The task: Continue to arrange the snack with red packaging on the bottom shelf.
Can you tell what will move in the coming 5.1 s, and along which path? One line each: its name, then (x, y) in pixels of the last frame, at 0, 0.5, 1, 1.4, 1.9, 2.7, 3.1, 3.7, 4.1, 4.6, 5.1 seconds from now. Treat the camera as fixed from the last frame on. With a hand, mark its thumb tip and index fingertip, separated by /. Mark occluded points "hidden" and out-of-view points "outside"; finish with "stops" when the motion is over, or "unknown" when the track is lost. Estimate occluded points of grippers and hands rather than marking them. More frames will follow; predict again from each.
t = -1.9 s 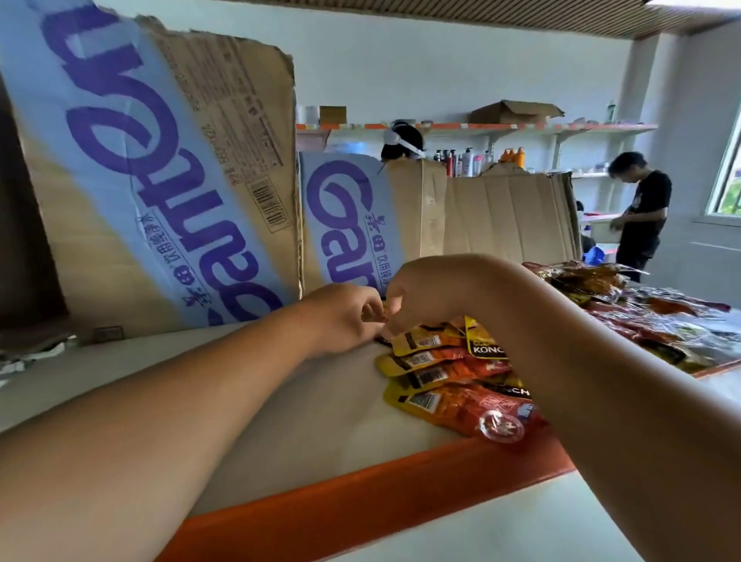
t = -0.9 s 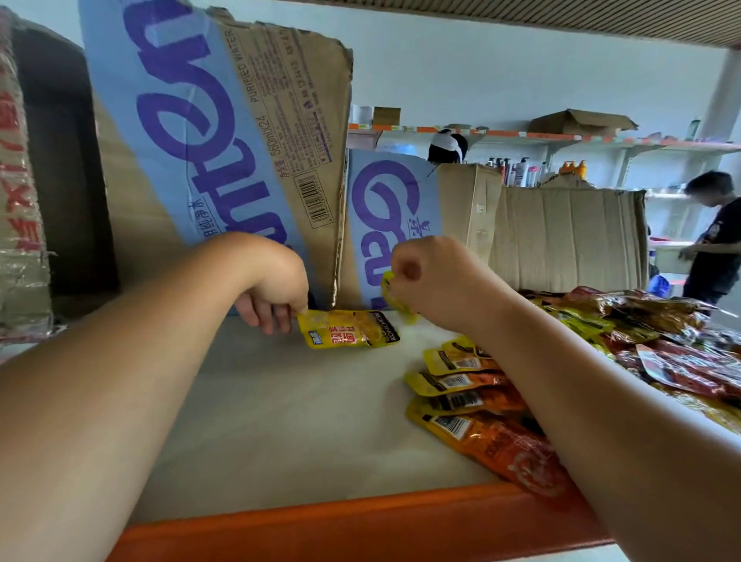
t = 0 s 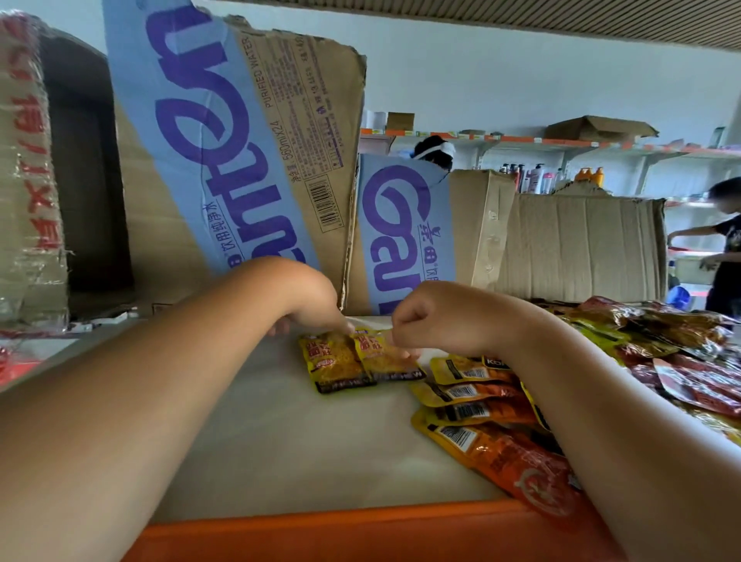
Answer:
yellow snack packet: (332, 362) (307, 360) (301, 351) (295, 292) (125, 240) outside outside outside outside outside outside
yellow snack packet: (386, 353) (389, 366) (399, 360) (404, 277) (310, 252) outside outside (92, 518) outside (169, 549) (167, 551)
left hand: (353, 329)/(317, 326) (346, 373)/(325, 335) (339, 356)/(323, 330) (325, 295)/(326, 257) (134, 296)/(124, 221) outside outside outside outside outside outside
right hand: (387, 337)/(410, 353) (348, 368)/(370, 349) (370, 350)/(384, 335) (366, 275)/(375, 239) (219, 256)/(210, 197) outside outside outside outside/(84, 555) (72, 539)/(110, 525) (70, 545)/(106, 530)

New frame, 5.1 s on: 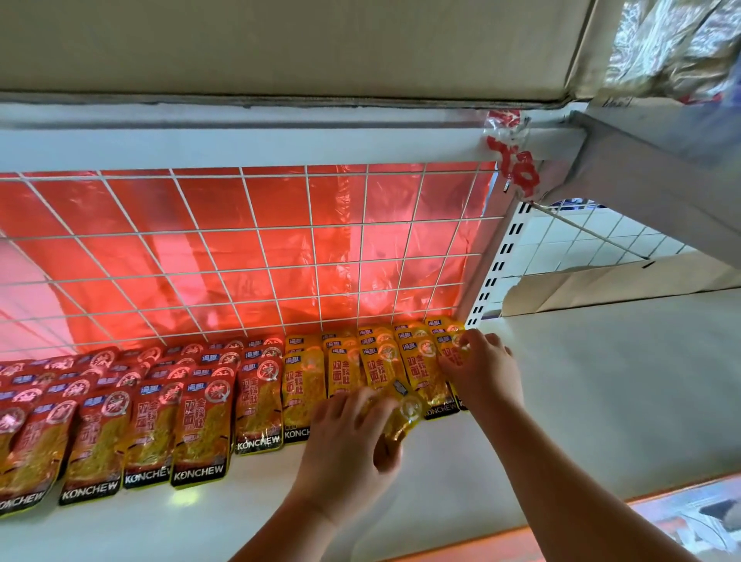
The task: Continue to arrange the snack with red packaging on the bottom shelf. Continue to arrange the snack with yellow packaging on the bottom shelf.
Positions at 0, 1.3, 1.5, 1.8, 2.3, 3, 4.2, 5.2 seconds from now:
yellow snack packet: (399, 418) (319, 398) (319, 397) (318, 395) hidden hidden hidden hidden
left hand: (397, 450)/(393, 408) (333, 406)/(307, 375) (332, 406)/(308, 376) (330, 407)/(313, 377) (352, 361)/(339, 322) unknown
right hand: (440, 357)/(459, 345) (456, 364)/(473, 356) (454, 364)/(469, 355) (423, 367)/(438, 354) (377, 330)/(390, 306) outside outside outside

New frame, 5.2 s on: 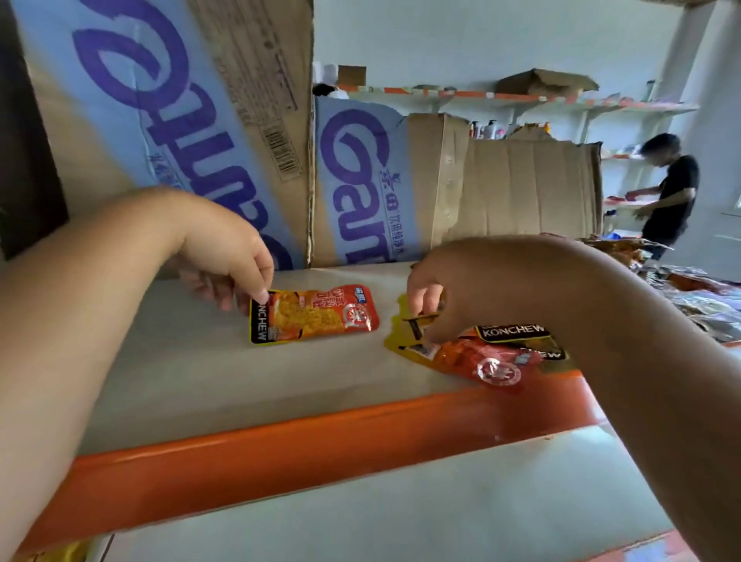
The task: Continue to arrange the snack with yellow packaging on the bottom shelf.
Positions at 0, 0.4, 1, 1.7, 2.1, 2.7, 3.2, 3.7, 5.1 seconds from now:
red snack packet: (315, 314) (314, 321) (281, 314) (263, 307) (259, 308) (273, 222) (36, 126) hidden outside
red snack packet: (446, 328) (452, 329) (394, 286) (352, 311) (359, 308) (360, 237) (251, 187) hidden outside
left hand: (253, 309)/(249, 298) (317, 334)/(316, 309) (291, 330)/(292, 305) (283, 324)/(287, 294) (283, 325)/(283, 295) (285, 249)/(283, 211) (117, 192)/(76, 134) unknown
right hand: (415, 348)/(406, 319) (392, 350)/(396, 331) (357, 242)/(367, 261) (381, 317)/(369, 307) (358, 318)/(357, 302) (360, 254)/(368, 239) (234, 197)/(262, 180) unknown

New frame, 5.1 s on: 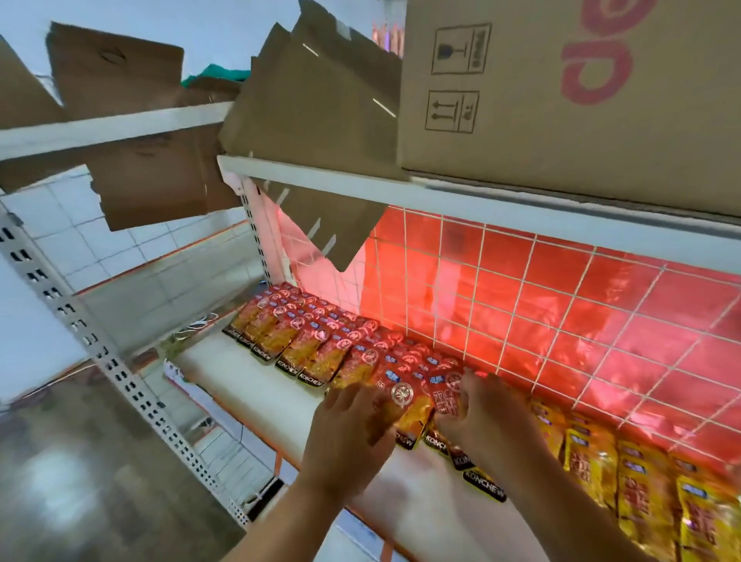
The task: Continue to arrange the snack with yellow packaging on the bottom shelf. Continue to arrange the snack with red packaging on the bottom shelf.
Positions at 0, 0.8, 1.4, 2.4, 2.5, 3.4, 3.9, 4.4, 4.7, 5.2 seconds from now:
red snack packet: (388, 400) (391, 406) (388, 405) (280, 338) (263, 331) (247, 315) (235, 320) (235, 320) hidden hidden
red snack packet: (456, 423) (438, 418) (441, 420) (441, 429) (441, 429) (441, 429) (441, 429) (441, 429) (441, 429) hidden
left hand: (395, 436)/(385, 400) (373, 435)/(379, 407) (373, 432)/(378, 406) (279, 358)/(276, 341) (262, 347)/(260, 331) (251, 326)/(243, 311) (269, 318)/(267, 303) (363, 327)/(372, 305) (528, 352)/(498, 357) unknown
right hand: (434, 415)/(460, 400) (414, 396)/(457, 396) (422, 401)/(461, 400) (300, 349)/(316, 343) (284, 342)/(298, 337) (276, 329)/(290, 323) (283, 325)/(300, 317) (384, 334)/(404, 324) (579, 335)/(627, 320) unknown

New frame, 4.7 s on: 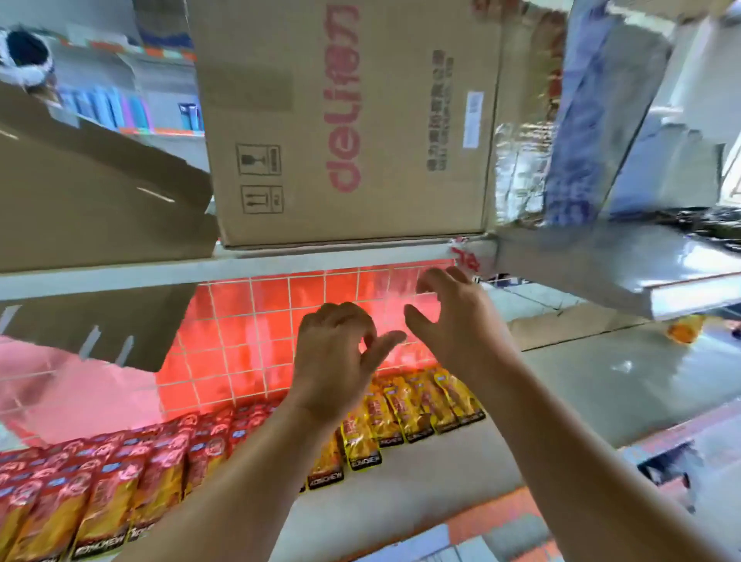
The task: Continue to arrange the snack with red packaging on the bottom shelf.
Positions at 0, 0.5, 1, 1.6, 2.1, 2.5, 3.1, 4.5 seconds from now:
red snack packet: hidden hidden hidden outside outside outside (698, 240) (648, 251)
yellow snack packet: hidden hidden hidden hidden outside hidden hidden (716, 234)
left hand: (399, 324)/(372, 344) outside outside outside outside outside (731, 214)/(733, 222) (700, 223)/(669, 232)
right hand: (406, 307)/(417, 291) outside outside outside outside outside/(712, 215) (720, 225)/(707, 221) (733, 215)/(720, 208)

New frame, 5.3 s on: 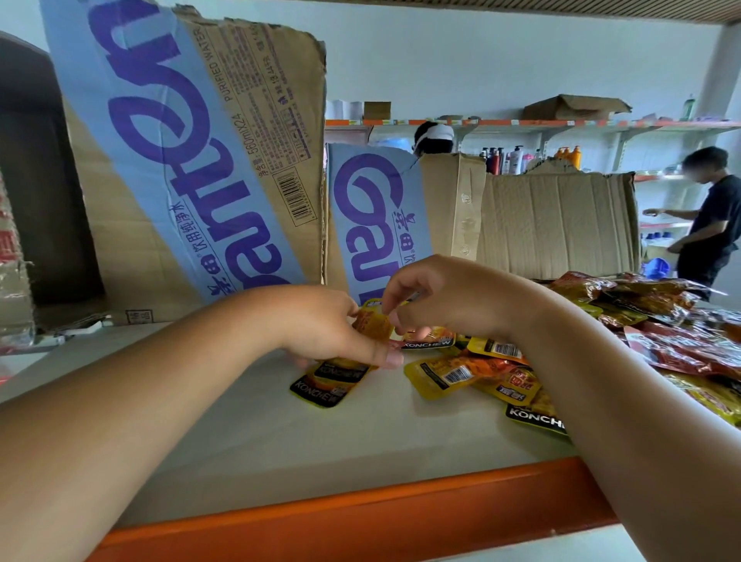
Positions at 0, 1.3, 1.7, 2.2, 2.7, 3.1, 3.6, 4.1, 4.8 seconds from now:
red snack packet: (330, 380) (276, 287) outside outside outside outside outside outside outside
yellow snack packet: (362, 340) (361, 273) outside outside outside outside outside outside outside
left hand: (407, 366)/(365, 339) (241, 329)/(265, 269) outside outside outside outside outside outside outside
right hand: (388, 318)/(380, 316) (367, 304)/(351, 266) outside outside outside outside outside outside outside

